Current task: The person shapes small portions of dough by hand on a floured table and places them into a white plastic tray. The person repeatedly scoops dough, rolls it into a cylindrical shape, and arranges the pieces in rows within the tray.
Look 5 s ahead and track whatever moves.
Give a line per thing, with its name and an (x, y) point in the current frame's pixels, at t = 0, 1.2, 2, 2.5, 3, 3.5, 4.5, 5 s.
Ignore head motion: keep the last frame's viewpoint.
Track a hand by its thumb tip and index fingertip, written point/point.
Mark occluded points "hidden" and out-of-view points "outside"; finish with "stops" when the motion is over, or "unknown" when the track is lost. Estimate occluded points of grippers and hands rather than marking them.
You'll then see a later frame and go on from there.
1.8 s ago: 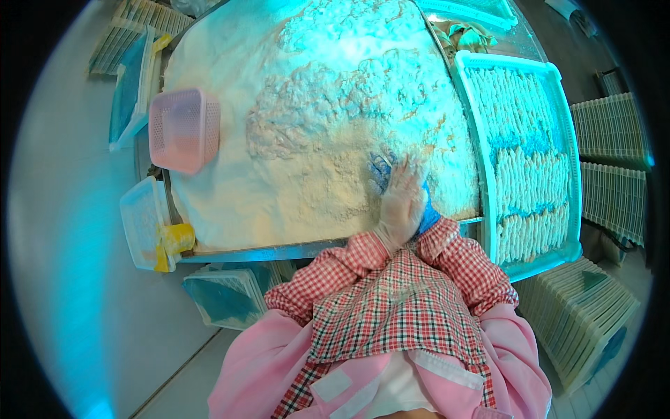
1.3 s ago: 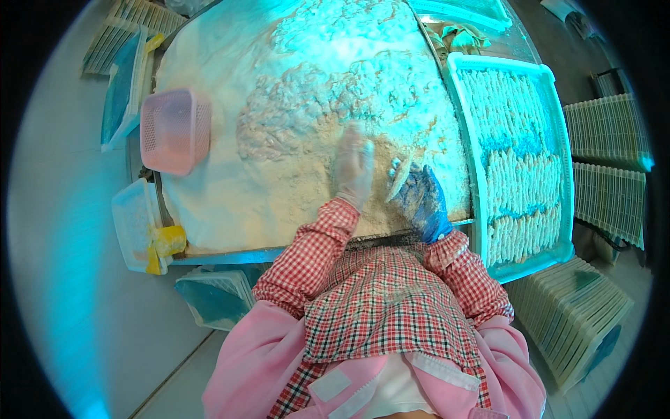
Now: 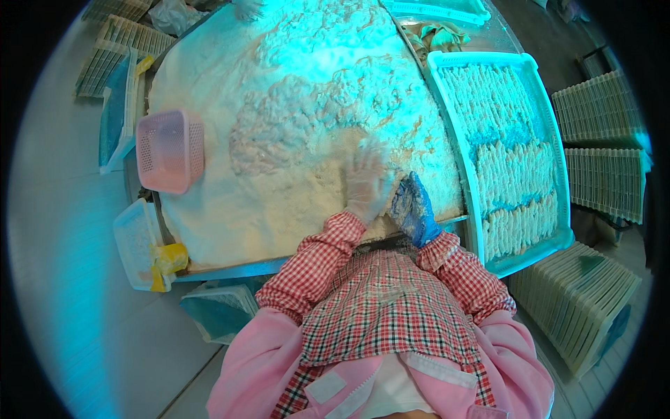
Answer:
floured dough stick: (394, 191) (530, 97) hidden hidden hidden hidden hidden hidden
floured dough stick: hidden hidden hidden hidden hidden (376, 189) (448, 147) (529, 94)
left hand: (391, 175)/(384, 147) (346, 129)/(345, 116) (317, 177)/(313, 169) (277, 175)/(269, 165) (356, 166)/(345, 148) (354, 179)/(351, 161) (346, 171)/(329, 157) (324, 198)/(316, 195)
right hand: (412, 174)/(392, 167) (540, 83)/(528, 87) (375, 177)/(361, 158) (360, 164)/(349, 158) (405, 169)/(412, 139) (386, 201)/(376, 184) (463, 132)/(447, 130) (537, 81)/(526, 85)

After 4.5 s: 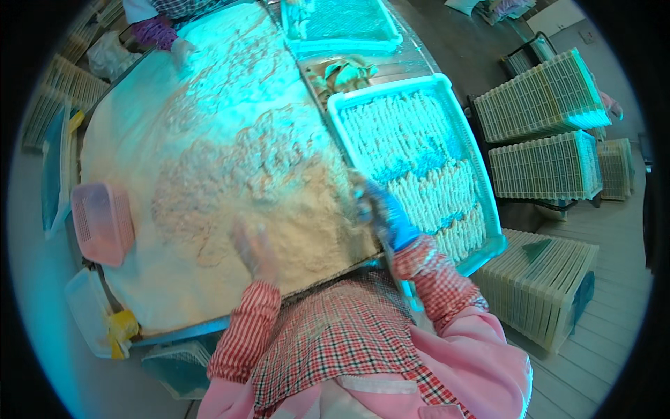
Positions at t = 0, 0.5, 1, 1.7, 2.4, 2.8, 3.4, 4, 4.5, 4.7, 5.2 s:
floured dough stick: (355, 194) (446, 114) hidden hidden hidden hidden hidden hidden hidden hidden hidden
floured dough stick: hidden hidden hidden hidden hidden hidden hidden hidden (312, 242) (298, 240) (283, 239)
left hand: (260, 230)/(243, 218) (246, 256)/(238, 253) (241, 242)/(239, 234) (251, 267)/(249, 258) (261, 258)/(252, 250) (255, 246)/(250, 232) (239, 273)/(231, 263) (249, 268)/(241, 257) (308, 255)/(304, 242) (241, 264)/(233, 255) (290, 250)/(283, 240)
right hand: (368, 177)/(353, 176) (453, 100)/(443, 105) (452, 129)/(455, 121) (444, 98)/(444, 99) (455, 126)/(459, 127) (337, 208)/(325, 195) (277, 232)/(271, 227) (258, 214)/(250, 206) (318, 221)/(307, 219) (307, 225)/(291, 226) (313, 216)/(284, 223)

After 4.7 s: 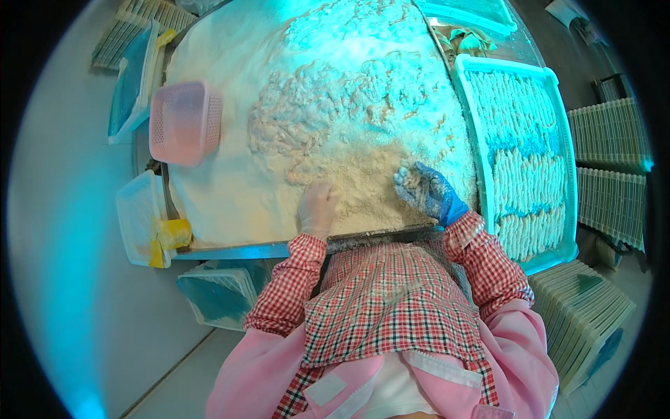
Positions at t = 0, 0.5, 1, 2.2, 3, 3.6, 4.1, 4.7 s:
floured dough stick: (406, 178) (394, 172) hidden (435, 153) (398, 159) (374, 164) (478, 189) (562, 220)
left hand: (336, 191)/(329, 180) (398, 185)/(393, 173) (432, 171)/(434, 142) (444, 154)/(444, 148) (424, 171)/(428, 146) (378, 171)/(374, 154) (414, 177)/(413, 151) (365, 184)/(360, 166)
right hand: (419, 165)/(402, 163) (428, 158)/(399, 156) (426, 174)/(415, 154) (463, 167)/(441, 149) (431, 183)/(439, 157) (422, 161)/(403, 163) (415, 172)/(407, 149) (571, 216)/(566, 208)

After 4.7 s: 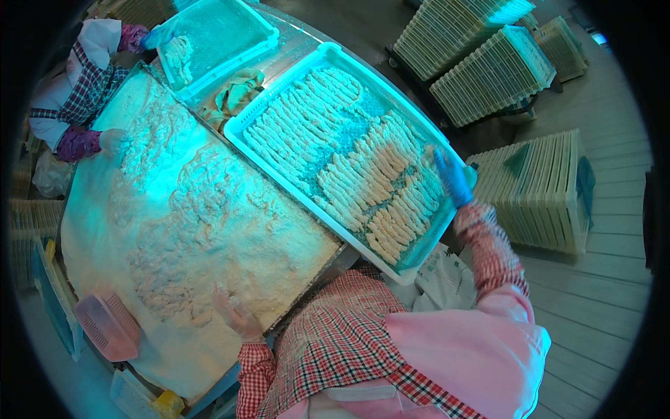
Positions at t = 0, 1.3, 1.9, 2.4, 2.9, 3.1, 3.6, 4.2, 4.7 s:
left hand: (237, 298)/(224, 286) (263, 322)/(248, 312) (219, 270)/(218, 270) (219, 294)/(212, 289) (211, 304)/(205, 294) (216, 308)/(210, 302) (216, 309)/(206, 306) (203, 313)/(193, 305) (234, 287)/(226, 278)
right hand: (435, 152)/(427, 147) (378, 91)/(382, 88) (260, 258)/(246, 244) (259, 253)/(242, 236) (251, 238)/(231, 237) (240, 251)/(225, 250) (238, 239)/(219, 225) (243, 239)/(229, 237) (236, 268)/(215, 270)

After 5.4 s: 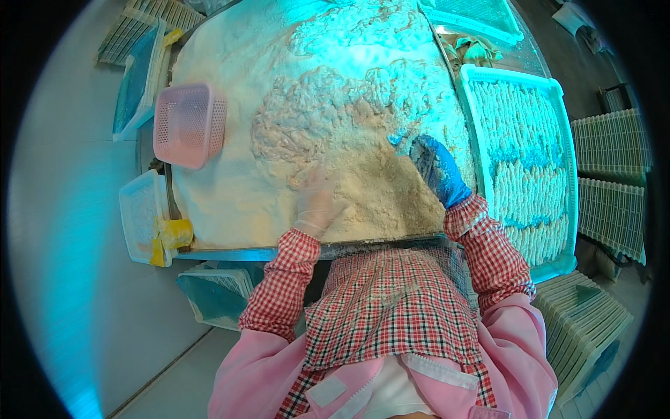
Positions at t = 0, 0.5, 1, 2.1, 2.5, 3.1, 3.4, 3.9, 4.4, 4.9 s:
floured dough stick: hidden (407, 154) hidden hidden (402, 168) (399, 178) (398, 183) (397, 187) (397, 191) (478, 181)
left hand: (339, 193)/(333, 168) (392, 173)/(387, 154) (429, 177)/(427, 144) (428, 185)/(422, 150) (380, 185)/(389, 189) (411, 187)/(400, 155) (386, 160)/(370, 132) (398, 193)/(390, 165) (379, 173)/(364, 148) (400, 171)/(387, 147)
right hand: (420, 138)/(404, 135) (431, 135)/(414, 127) (434, 170)/(418, 145) (422, 175)/(414, 162) (420, 155)/(403, 145) (411, 178)/(392, 167) (421, 165)/(399, 163) (385, 187)/(380, 167) (416, 175)/(395, 174) (403, 179)/(385, 168)

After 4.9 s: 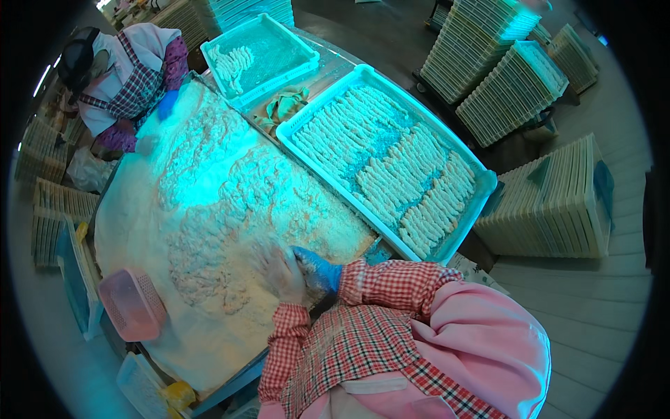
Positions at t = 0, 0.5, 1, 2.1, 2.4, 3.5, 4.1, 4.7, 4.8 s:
empty white perforated tray: (600, 196) (600, 196) (600, 196) (599, 194) (596, 196) (444, 156) (393, 163) stops
blue plastic liner sheet: (603, 189) (603, 189) (603, 189) (605, 185) (600, 186) (425, 94) (388, 117) (373, 116) (374, 110)
floured dough stick: (348, 206) (399, 144) (388, 140) (384, 139) (384, 139) hidden hidden hidden hidden
left hand: (286, 250)/(265, 240) (246, 276)/(237, 271) (243, 290)/(233, 287) (285, 283)/(266, 280) (317, 286)/(297, 279) (377, 153)/(368, 149) (354, 174)/(317, 167) (423, 168)/(416, 137) (416, 155)/(406, 146)
right hand: (291, 253)/(278, 254) (400, 130)/(392, 140) (402, 136)/(384, 128) (579, 201)/(591, 203) (579, 195)/(588, 200) (466, 272)/(480, 270) (431, 269)/(441, 261) (444, 223)/(460, 197) (450, 203)/(468, 176)

